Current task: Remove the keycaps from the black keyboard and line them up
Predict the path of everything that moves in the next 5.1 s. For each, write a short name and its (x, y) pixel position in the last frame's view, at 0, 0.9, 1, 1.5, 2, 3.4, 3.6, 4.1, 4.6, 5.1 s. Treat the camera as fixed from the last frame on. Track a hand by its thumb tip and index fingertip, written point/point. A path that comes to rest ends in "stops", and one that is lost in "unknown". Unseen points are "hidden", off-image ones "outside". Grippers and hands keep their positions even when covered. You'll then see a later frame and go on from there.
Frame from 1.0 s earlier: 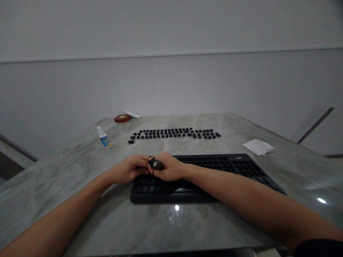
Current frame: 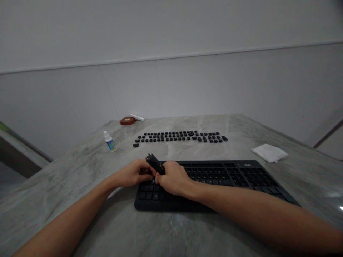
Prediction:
black keycap puller: (156, 165) (166, 163) (167, 164) (164, 166) (166, 164) (172, 160) (183, 157) stops
black keycap: hidden hidden hidden hidden hidden hidden (161, 172) (162, 167) (156, 160) (152, 155)
left hand: (153, 179)/(156, 179) (153, 185)/(156, 187) (153, 185)/(156, 187) (156, 185)/(155, 189) (156, 185)/(154, 189) (156, 179)/(160, 186) (155, 173)/(161, 171) (160, 175)/(170, 171) (156, 166)/(159, 159) (152, 159)/(152, 152)
right hand: (157, 177)/(157, 180) (158, 180)/(155, 185) (159, 182)/(155, 187) (157, 181)/(154, 186) (160, 179)/(154, 185) (165, 175)/(162, 182) (170, 170)/(168, 174) (172, 169)/(169, 173) (170, 170)/(168, 175) (170, 170)/(167, 175)

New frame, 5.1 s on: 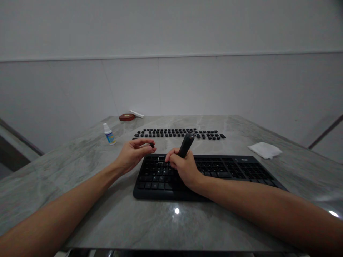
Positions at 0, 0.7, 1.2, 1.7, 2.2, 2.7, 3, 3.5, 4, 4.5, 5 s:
black keycap puller: (185, 148) (183, 149) (183, 147) (182, 148) (182, 148) (181, 148) (182, 148) (182, 148) (181, 148) (181, 148) (174, 152)
black keycap: (152, 146) (135, 145) (142, 139) stops
left hand: (152, 148)/(152, 142) (140, 146)/(141, 145) (142, 140)/(144, 138) (140, 140)/(143, 135) (140, 140)/(143, 135) (140, 140)/(143, 137) (140, 140)/(143, 137) (134, 140)/(141, 134) (136, 140)/(141, 135) (139, 141)/(144, 135) (141, 138)/(146, 135)
right hand: (171, 158)/(168, 163) (170, 159)/(167, 164) (169, 160)/(167, 164) (169, 160)/(166, 165) (169, 160)/(166, 166) (168, 161)/(165, 165) (169, 160)/(166, 165) (169, 161)/(166, 165) (168, 161)/(166, 165) (168, 161)/(165, 166) (167, 164)/(161, 165)

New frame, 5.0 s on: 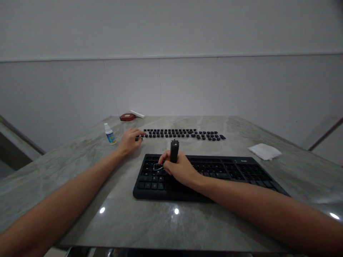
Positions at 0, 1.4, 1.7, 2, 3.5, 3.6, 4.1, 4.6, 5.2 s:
black keycap puller: (174, 153) (168, 187) (169, 187) (166, 186) (169, 193) (169, 195) (168, 199) (168, 202) (164, 201)
left hand: (141, 138)/(146, 136) (157, 169)/(161, 174) (157, 169)/(161, 174) (157, 168)/(160, 172) (157, 167)/(160, 171) (157, 167)/(160, 171) (157, 172)/(161, 176) (161, 174)/(160, 175) (160, 175)/(160, 174)
right hand: (166, 165)/(161, 166) (168, 176)/(162, 171) (167, 176)/(162, 172) (167, 176)/(161, 172) (163, 183)/(170, 184) (163, 183)/(170, 184) (163, 182)/(169, 183) (162, 183)/(167, 183) (165, 188)/(167, 184)

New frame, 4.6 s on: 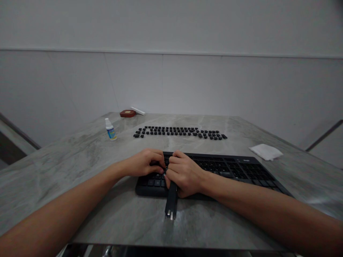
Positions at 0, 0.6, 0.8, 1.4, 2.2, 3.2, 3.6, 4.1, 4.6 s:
black keycap puller: (172, 198) (168, 198) (164, 196) (168, 197) (168, 197) (167, 179) (171, 173) (178, 155) (181, 149)
left hand: (164, 171)/(163, 172) (164, 171)/(163, 171) (164, 172)/(163, 171) (164, 172)/(163, 171) (164, 172)/(162, 171) (165, 172)/(162, 171) (166, 176)/(165, 173) (166, 165)/(167, 161) (166, 158)/(168, 153)
right hand: (166, 180)/(171, 179) (169, 185)/(171, 180) (170, 189)/(172, 184) (160, 189)/(174, 186) (161, 187)/(176, 186) (169, 176)/(178, 180) (171, 173)/(180, 178) (172, 160)/(183, 166) (171, 155)/(183, 162)

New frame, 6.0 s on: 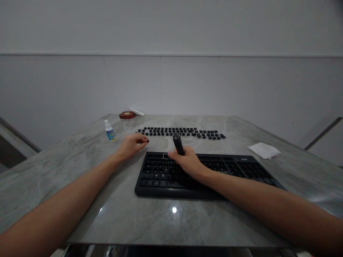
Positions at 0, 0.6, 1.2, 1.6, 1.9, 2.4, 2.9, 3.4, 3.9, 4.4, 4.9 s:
black keycap puller: (179, 146) (178, 146) (177, 147) (178, 146) (178, 147) (178, 147) (167, 184) (172, 185) (177, 155) (173, 180) (175, 176)
left hand: (149, 144)/(148, 145) (143, 142)/(149, 137) (143, 144)/(148, 142) (138, 145)/(147, 142) (138, 145)/(147, 142) (141, 143)/(149, 141) (164, 171)/(167, 173) (165, 169)/(173, 172) stops
right hand: (168, 154)/(180, 160) (169, 154)/(180, 160) (168, 155)/(180, 161) (168, 155)/(180, 161) (168, 155)/(180, 161) (170, 157)/(181, 161) (173, 176)/(175, 179) (177, 177)/(176, 180) (170, 166)/(180, 170) (176, 177)/(180, 179) (175, 176)/(181, 178)

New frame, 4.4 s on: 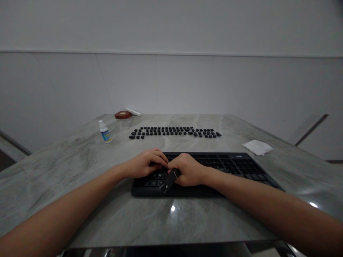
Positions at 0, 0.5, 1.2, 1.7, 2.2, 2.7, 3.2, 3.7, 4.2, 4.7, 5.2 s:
black keycap puller: (170, 179) (172, 175) (171, 163) (172, 163) (173, 160) (171, 166) (172, 158) (175, 161) (178, 152) (182, 148) (184, 147)
black keycap: hidden hidden hidden hidden hidden hidden hidden hidden (168, 166) (169, 161) (169, 159)
left hand: (162, 167)/(170, 171) (162, 167)/(170, 171) (161, 167)/(168, 170) (161, 167)/(168, 167) (163, 172)/(167, 175) (164, 172)/(167, 175) (164, 172)/(167, 176) (164, 171)/(170, 173) (165, 170)/(168, 170) (164, 165)/(165, 166) (163, 162)/(167, 163)
right hand: (173, 176)/(177, 178) (172, 175)/(178, 178) (170, 169)/(178, 173) (170, 168)/(177, 172) (168, 166)/(176, 173) (168, 169)/(174, 175) (169, 166)/(175, 172) (172, 167)/(181, 172) (174, 160)/(183, 165) (174, 158)/(185, 162) (175, 157)/(184, 163)

